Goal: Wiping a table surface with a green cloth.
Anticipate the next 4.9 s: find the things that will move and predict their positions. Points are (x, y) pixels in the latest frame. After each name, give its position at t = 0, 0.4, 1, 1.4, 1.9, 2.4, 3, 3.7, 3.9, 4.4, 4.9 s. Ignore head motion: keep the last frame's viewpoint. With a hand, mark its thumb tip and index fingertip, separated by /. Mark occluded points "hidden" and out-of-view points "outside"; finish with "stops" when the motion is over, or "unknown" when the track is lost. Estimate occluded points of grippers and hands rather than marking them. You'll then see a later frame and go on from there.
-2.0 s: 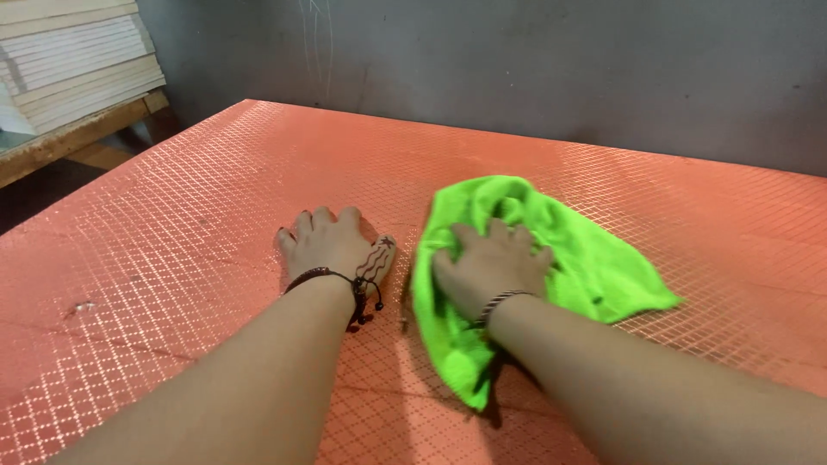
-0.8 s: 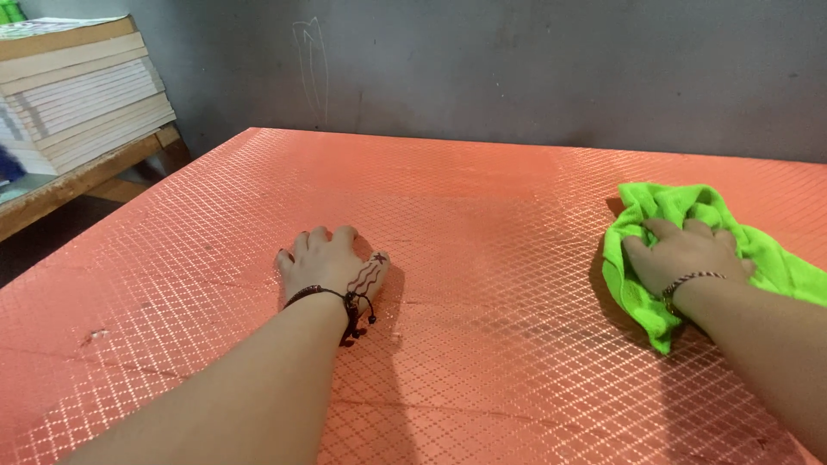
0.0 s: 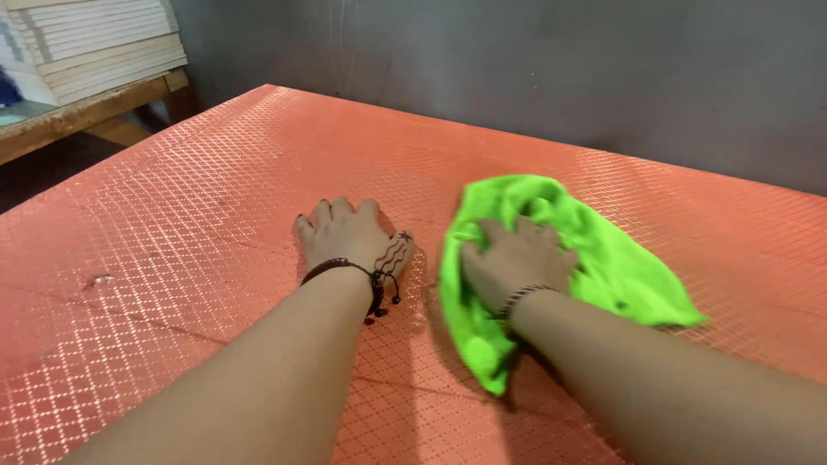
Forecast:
bright green cloth: (566, 245) (508, 220) (683, 233) (724, 255) (546, 248) (572, 219) (732, 263) (521, 253) (516, 241) (579, 210) (700, 235)
left hand: (403, 234)/(366, 212) (394, 232)/(363, 215) (393, 234)/(362, 213) (392, 232)/(359, 214) (391, 235)/(357, 216) (389, 235)/(359, 214) stops
right hand: (471, 245)/(487, 224) (421, 229)/(432, 206) (608, 231)/(626, 212) (647, 252)/(668, 238) (451, 248)/(467, 225) (490, 224)/(504, 202) (643, 256)/(663, 239) (421, 263)/(433, 234) (414, 254)/(426, 226) (485, 215)/(505, 191) (625, 232)/(646, 216)

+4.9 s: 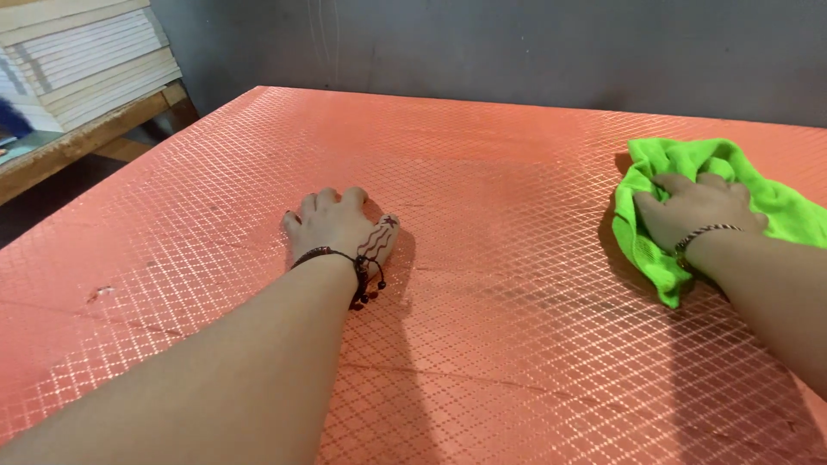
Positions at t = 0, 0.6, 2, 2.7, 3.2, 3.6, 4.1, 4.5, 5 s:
bright green cloth: (724, 187) (751, 215) (556, 196) (724, 221) (553, 250) (545, 210) (761, 209) (787, 229) (666, 250)
right hand: (641, 193)/(664, 173) (651, 219)/(671, 200) (450, 202)/(469, 172) (612, 216)/(634, 192) (436, 253)/(457, 222) (447, 221)/(459, 188) (664, 207)/(689, 184) (680, 222)/(702, 200) (551, 243)/(574, 219)

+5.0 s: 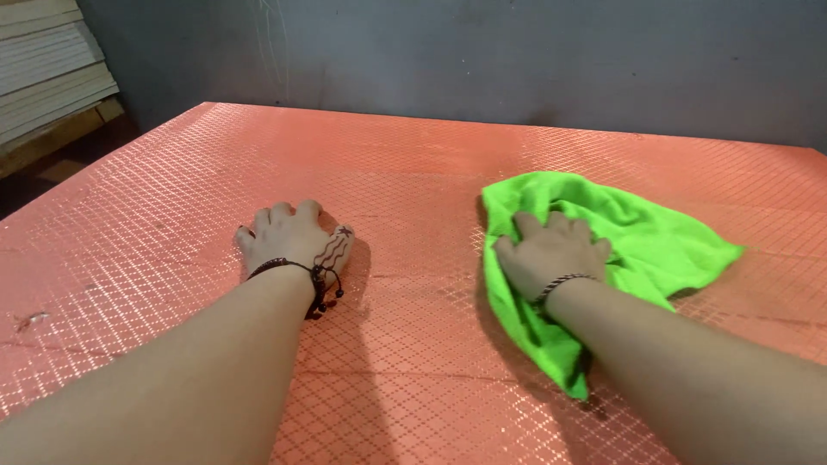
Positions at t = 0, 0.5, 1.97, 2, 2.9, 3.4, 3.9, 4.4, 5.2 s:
bright green cloth: (601, 242) (484, 247) (667, 229) (667, 231) (462, 256) (488, 201) (647, 200) (646, 235) (459, 207)
left hand: (343, 229)/(311, 216) (340, 229)/(309, 217) (334, 233)/(302, 217) (334, 234)/(302, 218) (333, 232)/(301, 221) (326, 236)/(295, 217) (325, 235)/(296, 219) stops
right hand: (503, 242)/(523, 219) (373, 243)/(389, 212) (584, 229)/(597, 208) (583, 231)/(596, 210) (351, 264)/(365, 227) (395, 212)/(409, 184) (573, 206)/(588, 183) (556, 232)/(576, 214) (371, 221)/(382, 191)

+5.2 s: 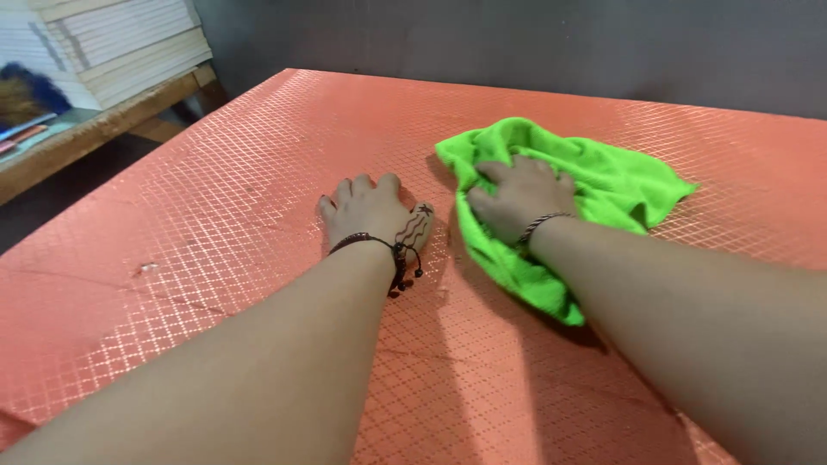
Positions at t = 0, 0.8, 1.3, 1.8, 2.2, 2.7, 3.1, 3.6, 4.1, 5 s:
bright green cloth: (569, 185) (810, 208) (800, 243) (611, 247) (591, 216) (748, 192) outside (804, 259) (614, 264) (666, 196)
left hand: (424, 207)/(389, 190) (417, 206)/(385, 188) (415, 206)/(381, 189) (417, 207)/(384, 192) (413, 207)/(378, 189) (408, 205)/(376, 185) (407, 208)/(375, 189) (403, 206)/(372, 191) (404, 209)/(375, 198) (397, 209)/(368, 191)
right hand: (472, 193)/(481, 163) (712, 206)/(732, 185) (673, 228)/(697, 208) (497, 238)/(513, 211) (486, 218)/(495, 185) (645, 192)/(664, 169) (724, 218)/(742, 201) (671, 243)/(694, 223) (483, 247)/(505, 219) (554, 197)/(573, 170)

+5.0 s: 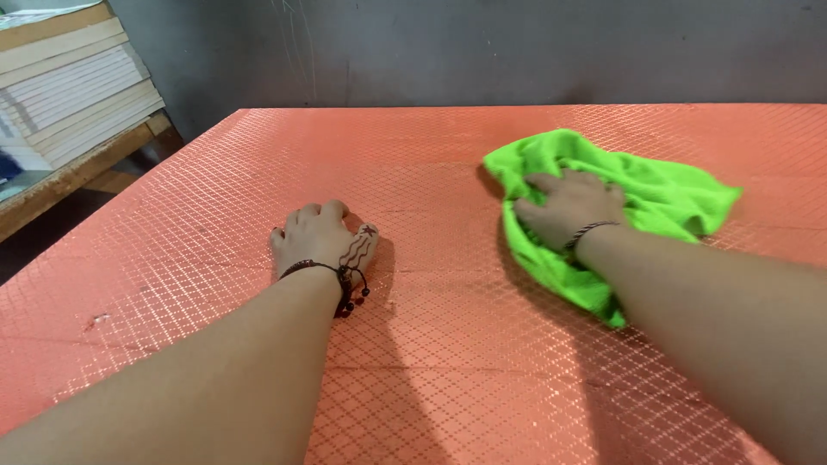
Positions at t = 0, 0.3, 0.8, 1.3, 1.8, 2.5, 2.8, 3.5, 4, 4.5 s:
bright green cloth: (614, 191) (706, 189) (745, 212) (638, 238) (525, 245) (578, 190) (669, 185) (717, 209) (663, 234) (508, 241)
right hand: (514, 202)/(530, 175) (607, 195)/(626, 171) (640, 213)/(655, 192) (523, 237)/(542, 213) (407, 252)/(420, 217) (481, 203)/(496, 173) (570, 192)/(590, 167) (615, 213)/(634, 189) (547, 233)/(568, 210) (402, 246)/(409, 213)

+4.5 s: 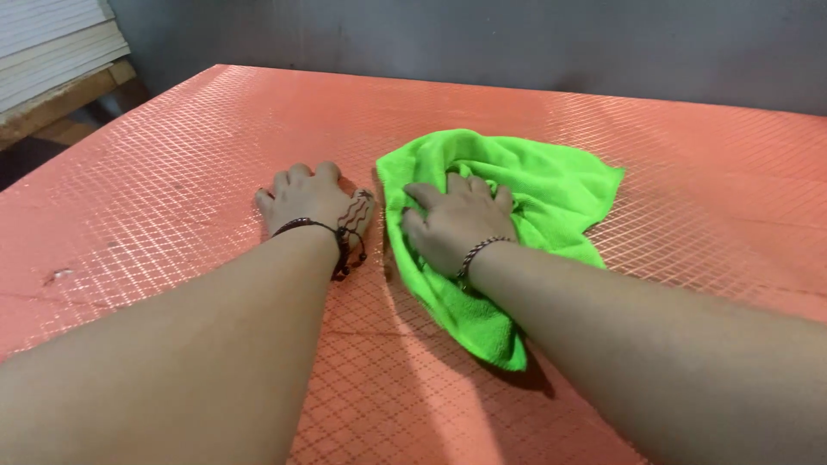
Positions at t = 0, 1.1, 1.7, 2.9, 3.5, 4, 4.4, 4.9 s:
bright green cloth: (512, 213) (701, 178) (718, 199) (509, 212) (590, 165) (711, 184) (724, 205) (598, 220)
right hand: (408, 212)/(414, 181) (618, 182)/(633, 162) (625, 196)/(639, 178) (400, 217)/(408, 179) (499, 174)/(514, 149) (628, 188)/(645, 168) (624, 201)/(644, 184) (490, 215)/(512, 189)

